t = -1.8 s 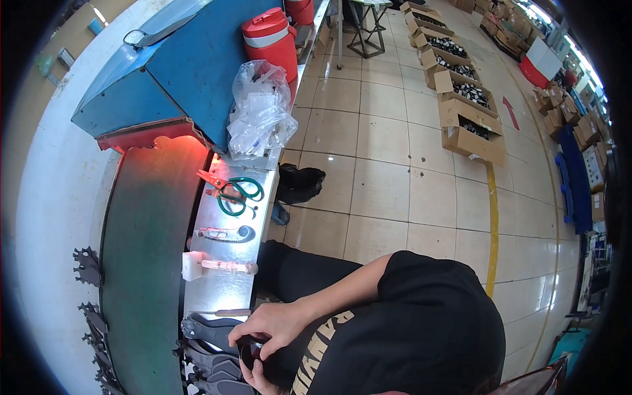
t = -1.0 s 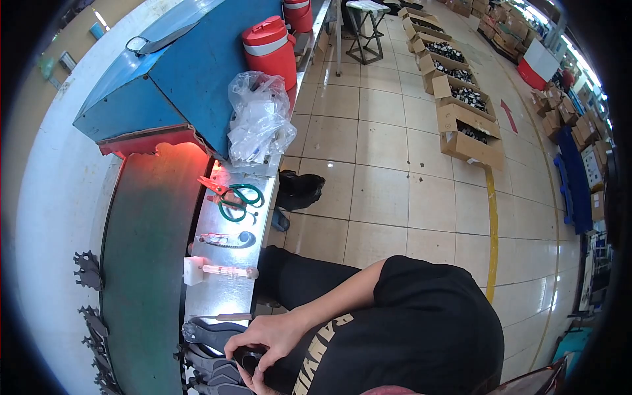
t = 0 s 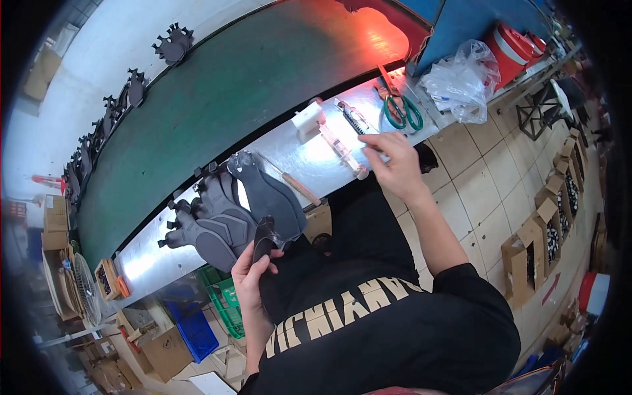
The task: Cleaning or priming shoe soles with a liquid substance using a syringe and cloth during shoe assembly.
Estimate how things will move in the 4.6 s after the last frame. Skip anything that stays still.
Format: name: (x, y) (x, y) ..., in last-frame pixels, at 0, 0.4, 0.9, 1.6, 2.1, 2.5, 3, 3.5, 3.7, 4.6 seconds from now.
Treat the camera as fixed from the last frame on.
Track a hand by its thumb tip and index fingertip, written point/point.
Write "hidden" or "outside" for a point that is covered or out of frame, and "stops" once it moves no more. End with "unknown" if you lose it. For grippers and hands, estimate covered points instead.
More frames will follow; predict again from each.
black shoe sole with heel: (265, 255) (254, 256) (260, 223) (213, 217) (215, 227) (235, 233) (262, 234) (271, 236) (262, 248) (254, 228)
clear plastic syringe: (341, 151) (332, 137) (326, 196) (303, 223) (369, 203) (384, 198) (392, 211) (333, 223) (311, 235) (597, 136)
white foam block: (308, 121) (307, 117) (280, 165) (184, 194) (191, 196) (224, 205) (256, 204) (258, 215) (255, 224) (273, 201)
left hand: (266, 256)/(264, 234) (256, 258)/(257, 236) (266, 216)/(261, 194) (211, 202)/(209, 193) (216, 216)/(209, 199) (244, 237)/(235, 213) (267, 240)/(263, 218) (271, 246)/(271, 229) (268, 253)/(268, 237) (259, 229)/(257, 200)
right hand: (375, 149)/(370, 134) (336, 162)/(336, 136) (330, 215)/(324, 186) (312, 240)/(299, 215) (361, 216)/(349, 182) (391, 202)/(363, 187) (428, 184)/(370, 208) (390, 196)/(343, 223) (355, 202)/(325, 234) (599, 146)/(602, 135)

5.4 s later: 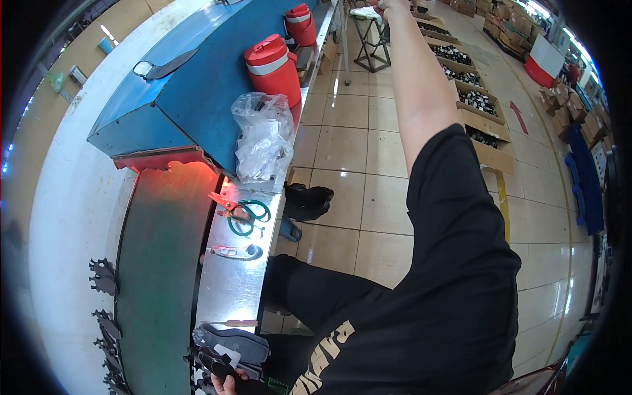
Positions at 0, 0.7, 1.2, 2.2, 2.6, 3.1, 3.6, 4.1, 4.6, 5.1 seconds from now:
black shoe sole with heel: (225, 371) (224, 378) (235, 382) (238, 387) (229, 376) (241, 365) (243, 367) (249, 373) stops
clear plastic syringe: (376, 5) (274, 242) (257, 295) (242, 311) (249, 308) (242, 327) (236, 349) (243, 363) (247, 366) (249, 365)
white foam block: (228, 355) (220, 357) (220, 356) (209, 366) (212, 355) (225, 359) (225, 358) (231, 361) (235, 363) (237, 363)
left hand: (232, 376)/(215, 363) (222, 384)/(215, 370) (219, 387)/(220, 366) (210, 387)/(209, 363) (230, 373)/(213, 368) (247, 369)/(236, 364) (247, 366)/(237, 361) (254, 372)/(243, 367) (256, 375)/(247, 369) (258, 376)/(250, 370)
right hand: outside (288, 239)/(264, 232) (268, 285)/(248, 289) (260, 302)/(239, 302) (255, 283)/(241, 307) (239, 308)/(241, 331) (223, 324)/(244, 343) (221, 345)/(254, 356) (227, 352)/(261, 358) (227, 349)/(264, 355)

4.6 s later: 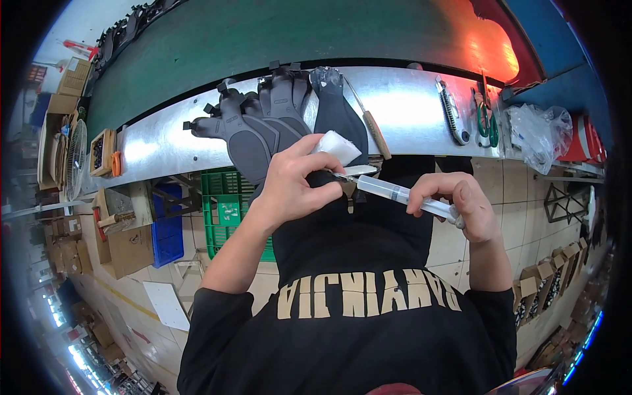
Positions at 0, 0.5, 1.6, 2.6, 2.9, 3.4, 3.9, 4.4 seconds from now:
black shoe sole with heel: (328, 177) (326, 179) (329, 182) (331, 180) (332, 173) (289, 167) (295, 186) (291, 159)
clear plastic syringe: (407, 197) (405, 199) (411, 191) (418, 181) (420, 175) (434, 167) (413, 166) (410, 167)
white foam block: (337, 148) (337, 151) (341, 155) (338, 158) (334, 152) (318, 133) (329, 140) (351, 121)
left hand: (330, 185)/(336, 170) (329, 187)/(335, 173) (330, 190)/(340, 176) (330, 188)/(335, 177) (329, 183)/(333, 172) (275, 142)/(305, 123) (293, 158)/(308, 139) (290, 135)/(302, 114)
right hand: (466, 186)/(414, 210) (464, 182)/(416, 211) (469, 142)/(421, 195) (474, 126)/(436, 182) (472, 127)/(434, 176) (487, 133)/(457, 167) (451, 129)/(404, 167) (417, 162)/(395, 160)

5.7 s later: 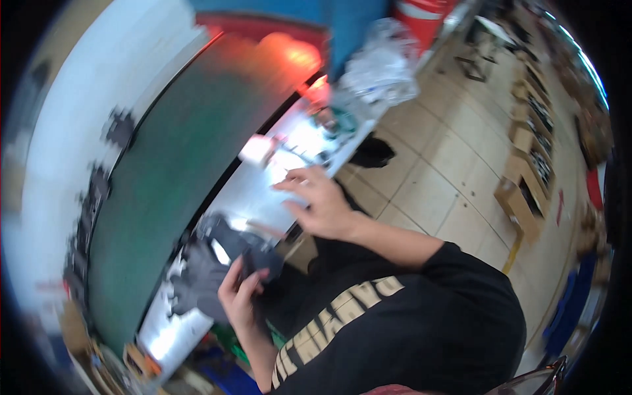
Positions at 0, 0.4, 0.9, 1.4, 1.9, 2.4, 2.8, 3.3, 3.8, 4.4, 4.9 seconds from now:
black shoe sole with heel: (250, 286) (243, 286) (243, 291) (241, 296) (241, 297) (239, 298) (238, 300) (212, 292) (216, 292) (219, 303) (218, 302)
left hand: (254, 280)/(245, 258) (242, 284)/(236, 263) (238, 280)/(235, 260) (234, 283)/(232, 264) (235, 285)/(233, 264) (233, 288)/(227, 263) (233, 290)/(228, 266) (217, 287)/(220, 267) (216, 284)/(223, 266) (210, 310)/(216, 291) (208, 311)/(214, 292)
right hand: (289, 205)/(277, 190) (292, 221)/(282, 214) (302, 220)/(292, 216) (302, 224)/(292, 220) (302, 225)/(296, 222) (302, 227)/(294, 222) (302, 230)/(293, 225) (520, 58)/(525, 47) (562, 90)/(568, 77) (561, 93)/(573, 84) (556, 90)/(559, 88)

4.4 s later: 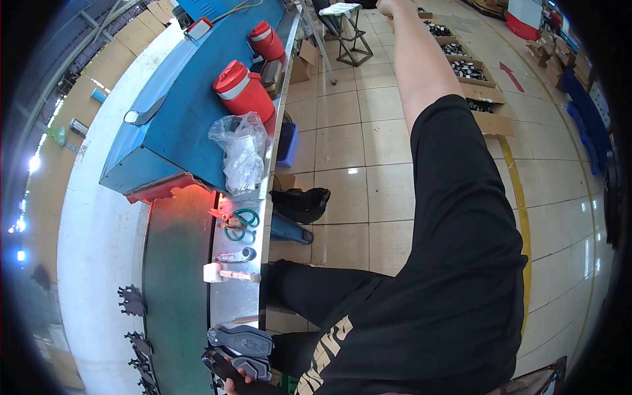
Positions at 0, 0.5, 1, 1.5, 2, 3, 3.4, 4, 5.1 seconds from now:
black shoe sole with heel: (233, 376) (235, 377) (240, 376) (241, 372) (244, 369) (250, 363) (252, 363) (258, 362) (260, 341)
right hand: (386, 9)/outside (376, 14)/(379, 7) (306, 298)/(308, 305) (293, 323)/(293, 333) (291, 320)/(288, 329) (291, 318)/(287, 327) (290, 318)/(286, 327) (290, 317)/(286, 326) (269, 328)/(240, 310)

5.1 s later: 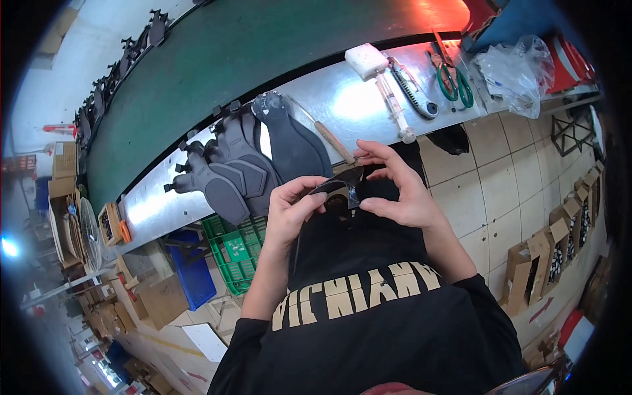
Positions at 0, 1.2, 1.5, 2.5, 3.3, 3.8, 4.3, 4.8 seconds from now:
black shoe sole with heel: (331, 193) (357, 205) (350, 208) (337, 204) (340, 197) (343, 193) (346, 195) (342, 202)
left hand: (322, 196)/(328, 181) (340, 209)/(341, 201) (347, 223)/(351, 194) (342, 214)/(340, 180) (343, 212)/(342, 178) (342, 209)/(343, 178) (345, 209)/(347, 179) (335, 208)/(345, 182)
right hand: (368, 205)/(365, 143) (369, 227)/(364, 178) (374, 226)/(362, 173) (363, 207)/(359, 175) (370, 225)/(358, 187) (359, 223)/(367, 161) (411, 194)/(413, 136) (379, 207)/(405, 128)

